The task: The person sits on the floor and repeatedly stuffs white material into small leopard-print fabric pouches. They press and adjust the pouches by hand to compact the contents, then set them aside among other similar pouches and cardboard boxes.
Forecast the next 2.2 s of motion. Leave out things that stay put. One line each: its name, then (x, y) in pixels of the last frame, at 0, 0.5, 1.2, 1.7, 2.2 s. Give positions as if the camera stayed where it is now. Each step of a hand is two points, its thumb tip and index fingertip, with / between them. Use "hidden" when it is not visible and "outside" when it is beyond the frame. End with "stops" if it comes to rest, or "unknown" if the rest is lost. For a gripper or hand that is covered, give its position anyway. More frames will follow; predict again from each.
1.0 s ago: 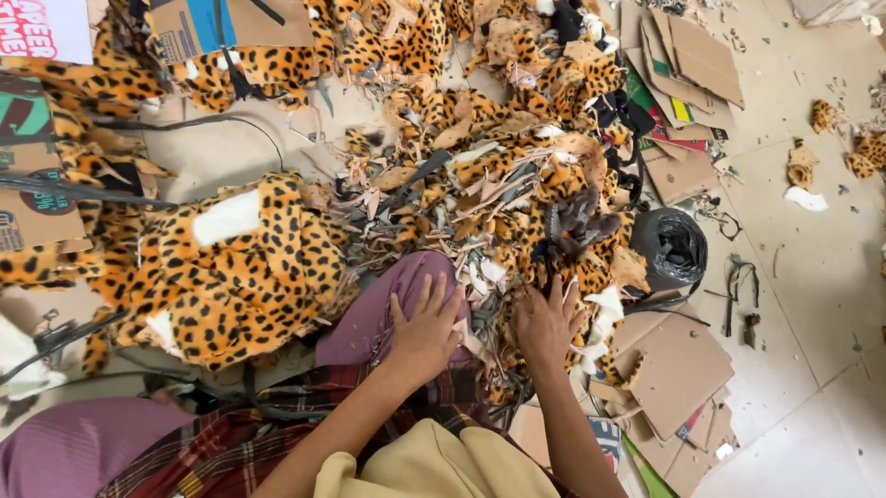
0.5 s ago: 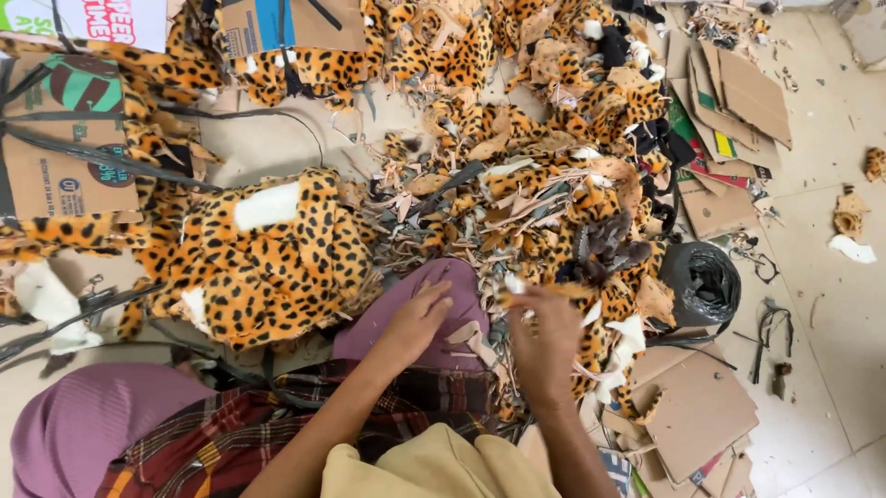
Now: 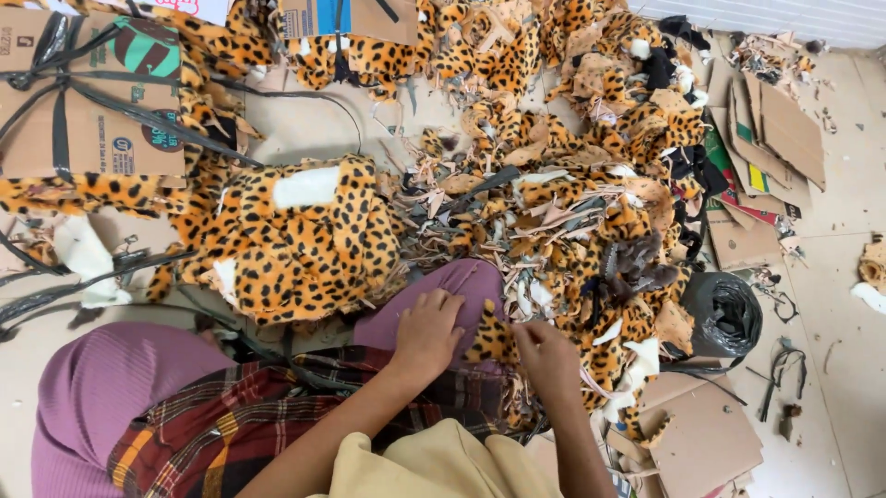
small leopard-print fabric scrap: (493, 336) (496, 317) (264, 253) (256, 199) (284, 194)
left hand: (462, 330)/(462, 303) (466, 317)/(468, 288) (242, 291)/(241, 262) (272, 246)/(246, 218) (300, 242)/(281, 218)
right hand: (512, 329)/(514, 333) (501, 294)/(505, 300) (266, 243)/(257, 238) (279, 212)/(271, 178) (293, 242)/(285, 202)

